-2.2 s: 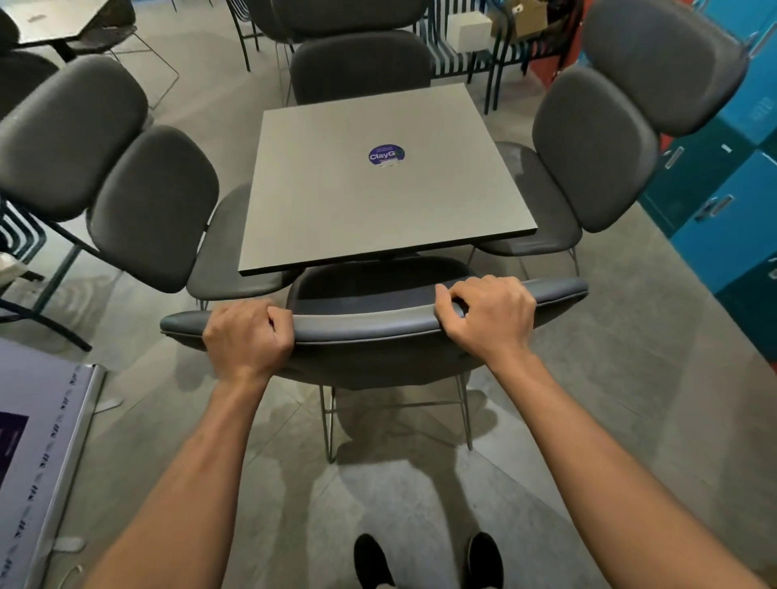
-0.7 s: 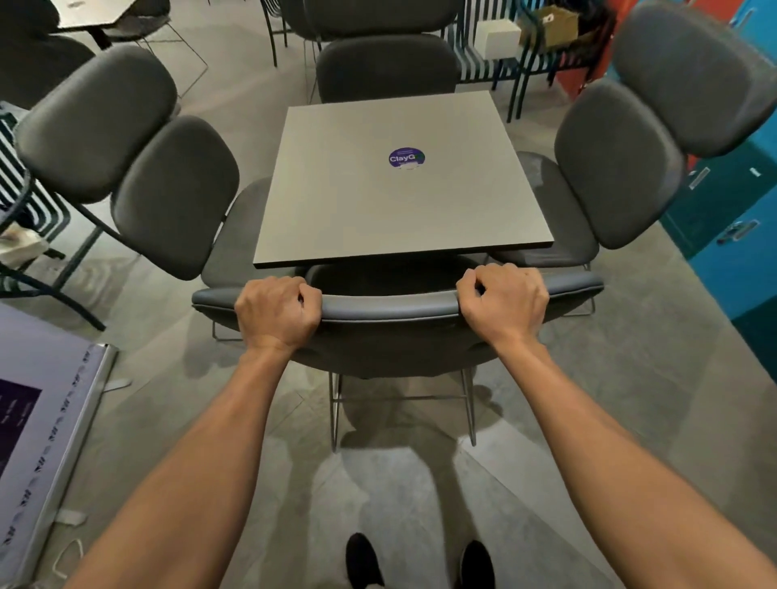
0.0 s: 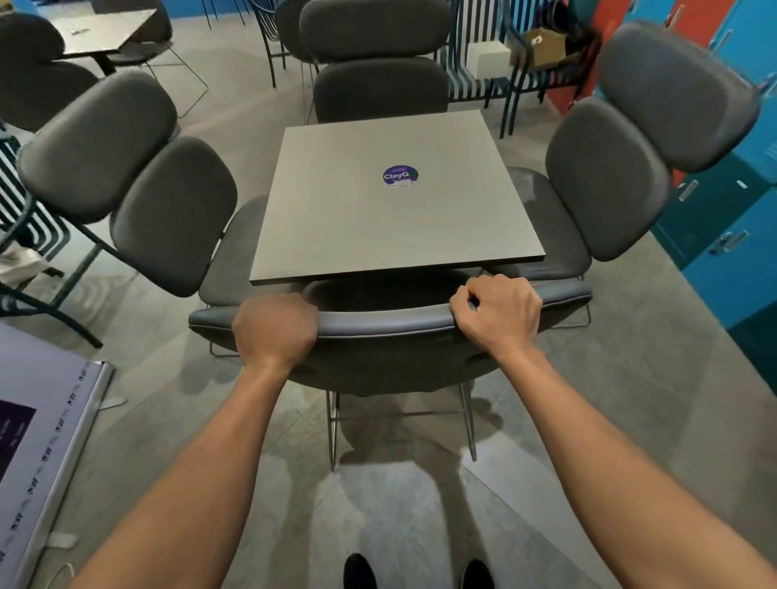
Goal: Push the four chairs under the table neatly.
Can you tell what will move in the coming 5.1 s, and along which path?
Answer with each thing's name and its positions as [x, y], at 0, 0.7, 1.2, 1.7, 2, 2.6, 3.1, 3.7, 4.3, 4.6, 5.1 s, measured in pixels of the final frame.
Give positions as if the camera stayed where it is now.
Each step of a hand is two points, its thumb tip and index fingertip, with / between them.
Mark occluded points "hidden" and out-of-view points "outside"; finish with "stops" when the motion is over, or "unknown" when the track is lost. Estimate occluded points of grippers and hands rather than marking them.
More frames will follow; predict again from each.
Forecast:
gray padded chair with wire legs: [393, 350] [251, 268] stops
left hand: [298, 303]/[296, 326] [290, 347]/[276, 310] [213, 375]/[191, 329] [191, 325]/[172, 287] [158, 273]/[143, 241] [112, 234]/[111, 205] [64, 195]/[69, 167] [75, 109]/[81, 87] [83, 102]/[104, 87] [72, 101]/[92, 86] [84, 87]/[100, 74]
right hand: [464, 289]/[475, 313] [386, 318]/[389, 295] [271, 348]/[280, 310] [213, 307]/[228, 272] [167, 260]/[188, 229] [123, 229]/[153, 204] [73, 198]/[104, 176] [86, 129]/[115, 116] [69, 119]/[100, 115] [45, 115]/[75, 113] [40, 106]/[68, 109]

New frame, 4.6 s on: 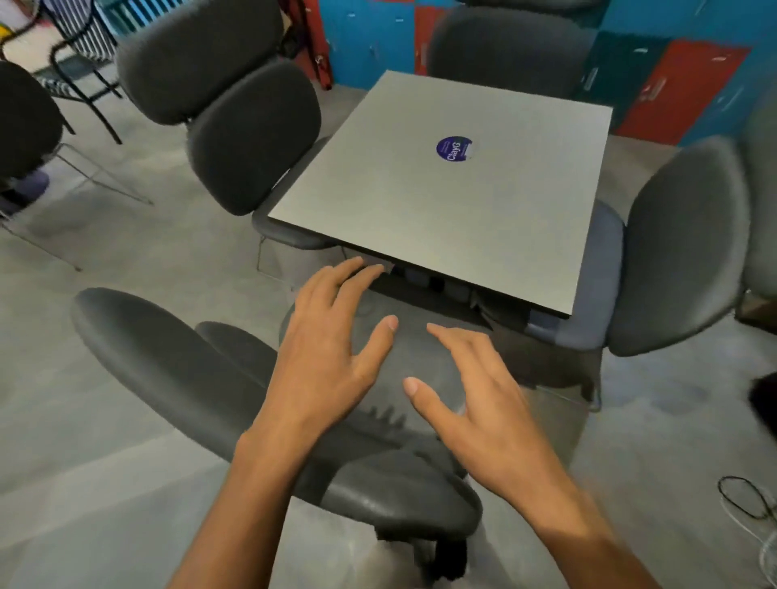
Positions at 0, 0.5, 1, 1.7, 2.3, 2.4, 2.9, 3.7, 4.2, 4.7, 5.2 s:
left hand: [390, 315]/[377, 263] [247, 325]/[249, 276] [159, 358]/[177, 319] [160, 407]/[182, 354] [136, 429]/[123, 386] [137, 434]/[121, 391] [165, 422]/[145, 378] [136, 430]/[152, 370] [166, 417]/[157, 367] [156, 421]/[160, 366] [157, 423]/[161, 366]
right hand: [410, 379]/[427, 319] [299, 414]/[334, 361] [191, 441]/[250, 391] [201, 432]/[267, 409] [170, 448]/[242, 435] [173, 455]/[241, 441] [200, 444]/[272, 432] [182, 462]/[257, 436] [212, 446]/[286, 435] [202, 455]/[274, 438] [196, 456]/[269, 441]

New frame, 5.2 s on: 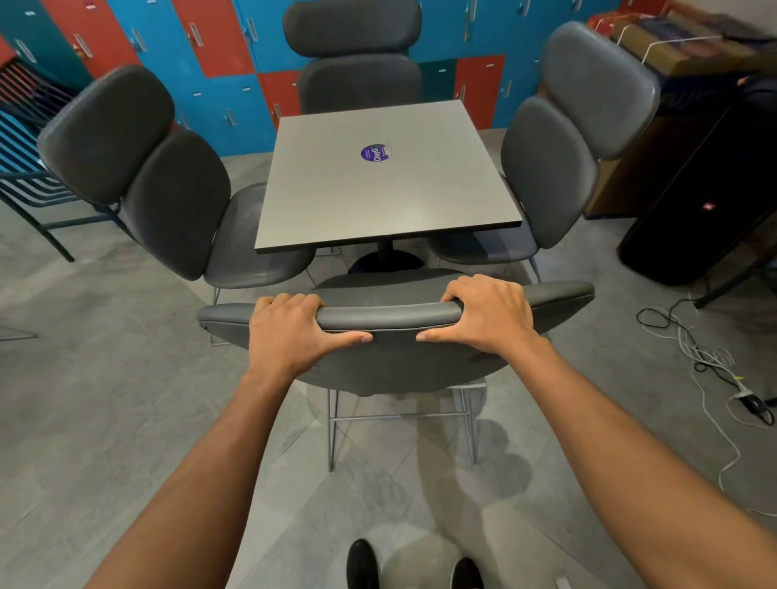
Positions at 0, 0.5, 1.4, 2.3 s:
left hand: [368, 332]/[319, 322] [358, 341]/[313, 325] [351, 340]/[323, 320] [344, 340]/[326, 319]
right hand: [416, 331]/[447, 309] [410, 340]/[441, 316] [406, 342]/[431, 316] [396, 339]/[417, 310]

